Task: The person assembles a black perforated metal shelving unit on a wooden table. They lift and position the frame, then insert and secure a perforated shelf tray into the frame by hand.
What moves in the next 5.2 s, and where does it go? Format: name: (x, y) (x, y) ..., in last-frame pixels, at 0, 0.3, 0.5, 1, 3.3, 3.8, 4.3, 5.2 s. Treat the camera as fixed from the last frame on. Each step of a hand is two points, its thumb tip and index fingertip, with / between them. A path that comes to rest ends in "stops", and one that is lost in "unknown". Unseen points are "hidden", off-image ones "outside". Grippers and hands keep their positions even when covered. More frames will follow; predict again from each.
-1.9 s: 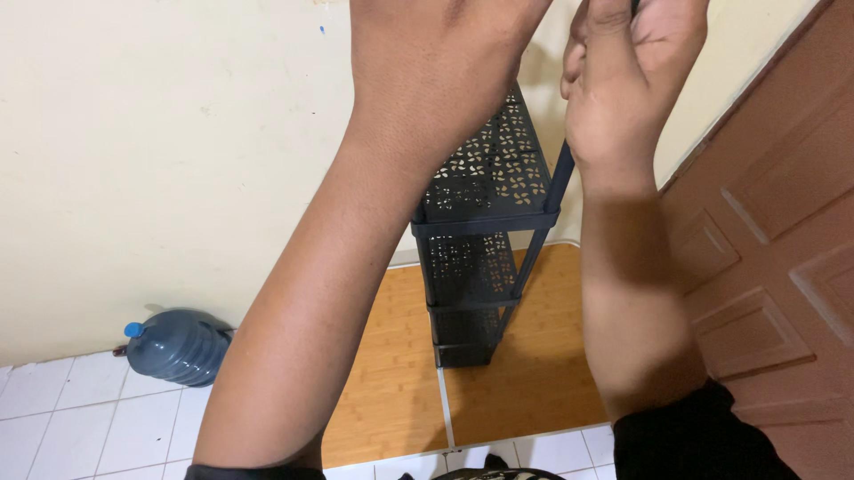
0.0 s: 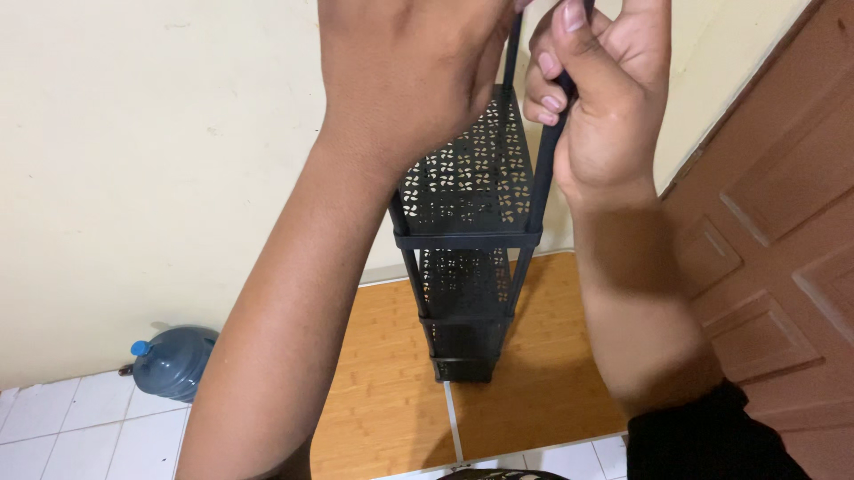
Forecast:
black perforated shelving unit: (467, 233) (451, 238) (441, 238) hidden (430, 240) (431, 241) (431, 237) (437, 241)
right hand: (573, 15)/outside (529, 27)/outside (493, 53)/outside unknown

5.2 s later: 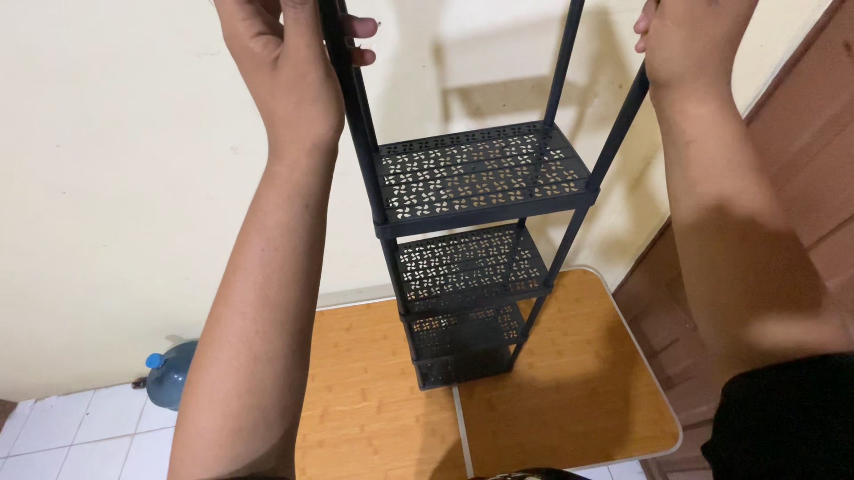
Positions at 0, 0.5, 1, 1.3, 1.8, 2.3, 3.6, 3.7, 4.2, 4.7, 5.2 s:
black perforated shelving unit: (474, 233) (467, 237) (565, 359) stops
black perforated shelf tray: hidden hidden (330, 11) (393, 17) (368, 74) (340, 114) (217, 205) (216, 217) (282, 268) (362, 321) (400, 369)
left hand: outside outside outside/(253, 23) (192, 17)/(187, 3) (201, 122)/(108, 61) (185, 194)/(95, 143) (71, 302)/outside (75, 308)/(6, 266) (158, 336)/(119, 299) (268, 371)/(249, 342) (329, 394)/(316, 372)

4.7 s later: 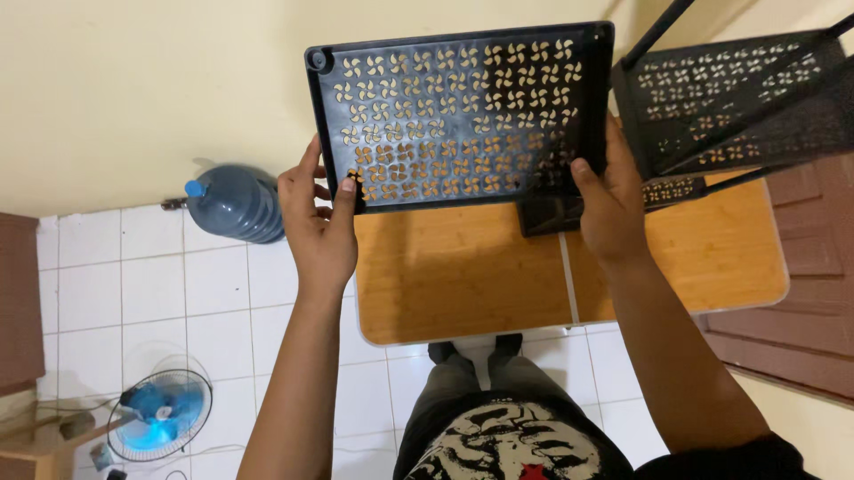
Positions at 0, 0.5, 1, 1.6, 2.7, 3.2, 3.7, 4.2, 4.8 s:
black perforated shelf tray: (462, 123) (460, 198) (456, 220) (455, 223) (454, 228) (431, 216) stops
left hand: (350, 183)/(319, 137) (393, 224)/(376, 197) (404, 236)/(388, 215) (405, 237)/(393, 216) (407, 246)/(389, 226) (404, 256)/(382, 235) (387, 256)/(362, 227) (381, 201)/(346, 153) (538, 44)/outside
right hand: (574, 165)/(592, 105) (534, 225)/(539, 189) (519, 234)/(521, 210) (511, 240)/(517, 215) (511, 241)/(523, 219) (525, 239)/(537, 214) (554, 244)/(567, 215) (661, 220)/(666, 195) outside

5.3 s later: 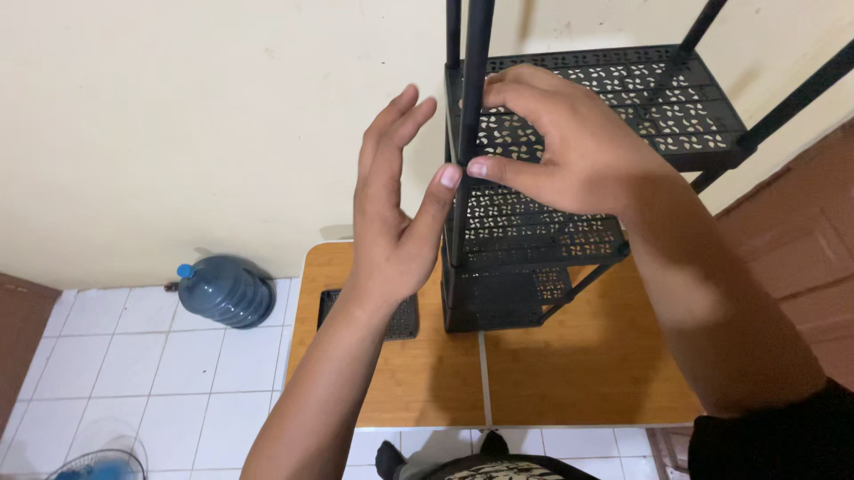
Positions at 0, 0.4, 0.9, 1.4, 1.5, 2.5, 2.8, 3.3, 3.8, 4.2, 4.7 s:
left hand: (452, 168)/(423, 106) (489, 101)/(488, 52) (497, 109)/(508, 61) (474, 115)/(483, 83) (479, 116)/(485, 88) (505, 84)/(519, 62) (504, 34)/(536, 45) (511, 27)/(519, 74) (520, 27)/(525, 65) (506, 23)/(524, 71) (521, 30)/(536, 63)
right hand: (472, 171)/(470, 105) (490, 177)/(472, 140) (492, 161)/(475, 138) (473, 173)/(465, 154) (474, 172)/(466, 153) (488, 151)/(472, 142) (489, 155)/(477, 150) (491, 160)/(484, 146) (505, 158)/(489, 146) (494, 161)/(498, 140) (499, 156)/(486, 153)

